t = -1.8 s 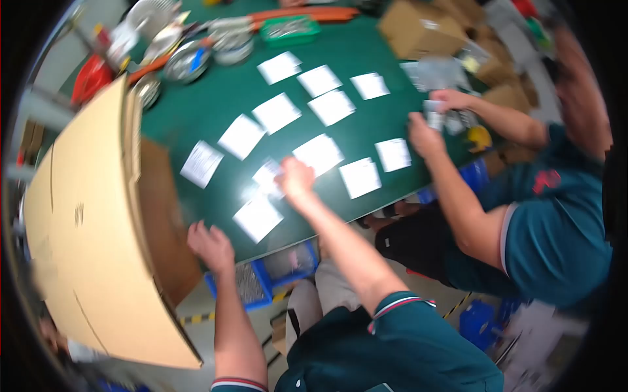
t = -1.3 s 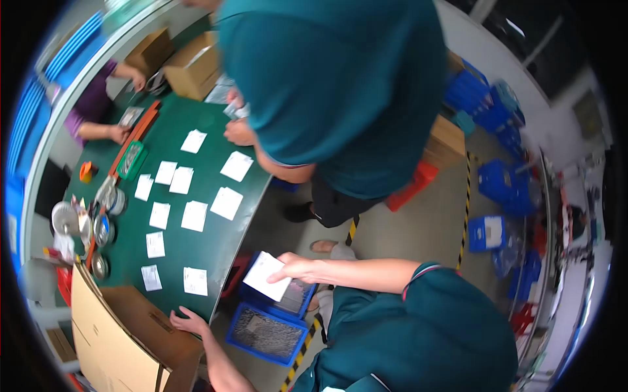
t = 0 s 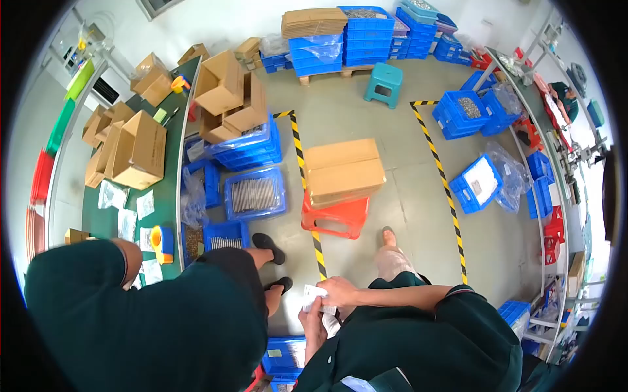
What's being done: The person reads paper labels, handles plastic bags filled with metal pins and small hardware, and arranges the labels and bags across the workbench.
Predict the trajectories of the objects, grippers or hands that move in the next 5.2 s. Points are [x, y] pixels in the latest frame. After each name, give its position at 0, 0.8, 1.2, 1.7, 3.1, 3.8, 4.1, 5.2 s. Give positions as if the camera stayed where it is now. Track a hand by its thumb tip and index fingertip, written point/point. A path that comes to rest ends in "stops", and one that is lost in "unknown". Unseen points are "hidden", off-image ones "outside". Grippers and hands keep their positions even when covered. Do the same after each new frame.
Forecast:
white printed paper labels: [316, 298] [373, 159] [344, 125] [299, 81] [164, 195] stops
left hand: [318, 298]/[316, 295] [373, 158]/[368, 160] [342, 124]/[339, 128] [298, 80]/[295, 85] [164, 196]/[165, 198] stops
right hand: [322, 301]/[319, 293] [398, 132]/[385, 127] [454, 96]/[453, 95] [325, 55]/[328, 56] [124, 146]/[126, 147] [123, 166]/[121, 168] [131, 171]/[130, 174] [119, 146]/[117, 145]

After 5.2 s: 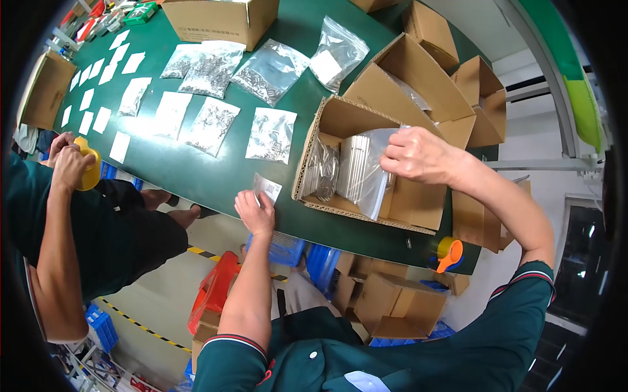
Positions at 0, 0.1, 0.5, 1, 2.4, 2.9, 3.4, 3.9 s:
white printed paper labels: [267, 188] [266, 189] [267, 188] [245, 217] [213, 227] [217, 201] [225, 198] [226, 200]
clear bag of long metal pins: [365, 170] [367, 170] [368, 195] [165, 293] [221, 181] [226, 176] [225, 177] [226, 171]
left hand: [260, 193]/[254, 194] [260, 193]/[254, 194] [260, 193]/[254, 194] [241, 220]/[238, 215] [207, 228]/[207, 215] [214, 203]/[212, 192] [221, 199]/[214, 187] [223, 202]/[213, 190]
right hand: [397, 162]/[400, 162] [403, 162]/[408, 162] [484, 149]/[490, 151] [234, 242]/[259, 242] [228, 141]/[230, 139] [247, 154]/[246, 145] [242, 149]/[241, 145] [241, 136]/[240, 136]

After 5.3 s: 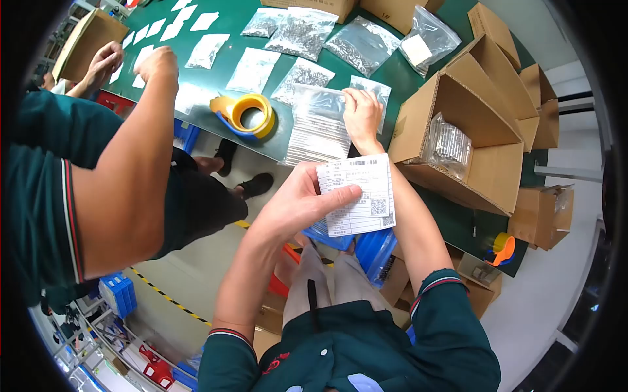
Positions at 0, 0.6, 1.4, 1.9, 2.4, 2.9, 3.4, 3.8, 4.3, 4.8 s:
white printed paper labels: [356, 195] [358, 267] [377, 380] outside [378, 389] [335, 249] [326, 220] [336, 205] [356, 228] [373, 259]
white printed paper label: hidden hidden hidden hidden hidden hidden hidden [344, 206] [365, 224] [406, 235]
left hand: [362, 193]/[362, 182] [362, 259]/[366, 240] [354, 365]/[356, 353] [352, 380]/[352, 371] [356, 374]/[357, 365] [321, 252]/[323, 246] [312, 229]/[313, 225] [323, 214]/[324, 210] [335, 236]/[333, 226] [347, 261]/[345, 248]
right hand: [346, 95]/[345, 93] [389, 243]/[386, 247] [411, 348]/[411, 350] [407, 369]/[406, 369] [407, 362]/[404, 360] [361, 227]/[360, 226] [348, 155]/[345, 158] [354, 201]/[354, 204] [377, 219]/[379, 225] [417, 242]/[413, 240]

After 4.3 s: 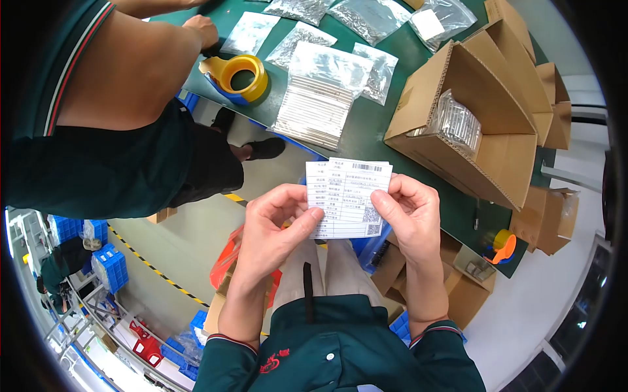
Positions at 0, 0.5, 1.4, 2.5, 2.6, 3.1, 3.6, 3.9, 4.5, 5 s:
white printed paper labels: [344, 200] [368, 257] [392, 325] [319, 105] [314, 107] [331, 103] stops
white printed paper label: [357, 198] [407, 215] [473, 249] [327, 107] hidden hidden hidden hidden hidden hidden
left hand: [320, 210]/[319, 198] [331, 241]/[330, 225] [346, 274]/[346, 257] [299, 114]/[293, 108] [298, 114]/[291, 107] [297, 134]/[289, 121] [358, 269]/[365, 260] [356, 287]/[363, 278] [329, 257]/[333, 247] [342, 254]/[346, 244]
right hand: [373, 192]/[375, 200] [420, 225]/[416, 222] [490, 259]/[481, 257] [336, 110]/[342, 112] [329, 111]/[337, 108] [337, 118]/[355, 111] [460, 276]/[460, 275] [480, 280]/[478, 281] [450, 234]/[446, 243] [435, 185]/[433, 192]

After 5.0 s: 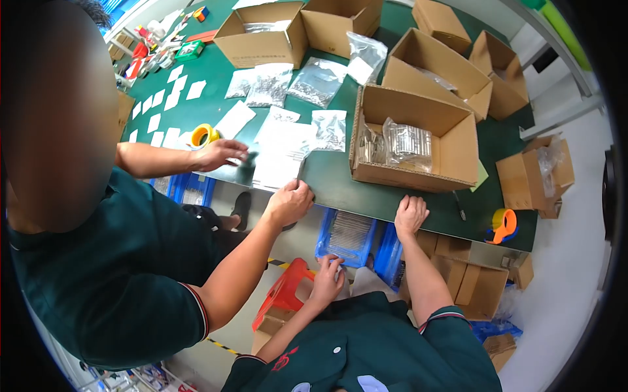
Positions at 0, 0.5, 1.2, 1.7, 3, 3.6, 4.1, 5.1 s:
left hand: [341, 270]/[341, 261] [359, 259]/[360, 249] [362, 255]/[362, 246] [342, 212]/[342, 202] [336, 167]/[325, 146] stops

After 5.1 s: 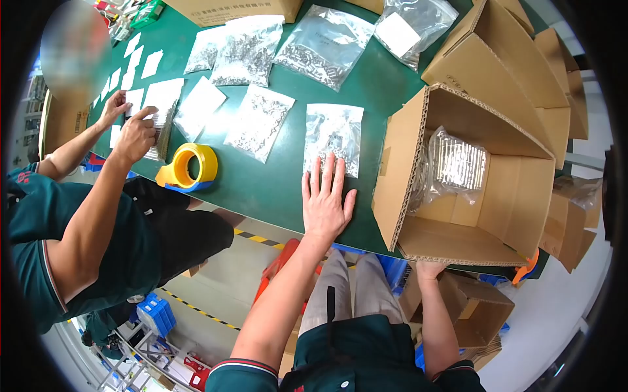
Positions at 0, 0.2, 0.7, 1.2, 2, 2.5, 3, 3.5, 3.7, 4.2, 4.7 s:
left hand: [352, 192]/[340, 159] [352, 192]/[339, 160] [331, 272]/[319, 255] [321, 356]/[313, 349] [322, 379]/[324, 378] [253, 382]/[255, 381] [239, 370]/[244, 372] [182, 335]/[189, 336] [161, 316]/[167, 317] [171, 311]/[169, 308] [149, 275]/[149, 274]
right hand: [421, 241]/[433, 235] [432, 238]/[439, 234] [436, 236]/[437, 242] [434, 235]/[437, 233] [355, 313]/[360, 303] [317, 363]/[320, 356] [199, 363]/[206, 362] [218, 321]/[227, 322] [227, 320]/[234, 322] [231, 301]/[235, 300] [126, 274]/[134, 276]

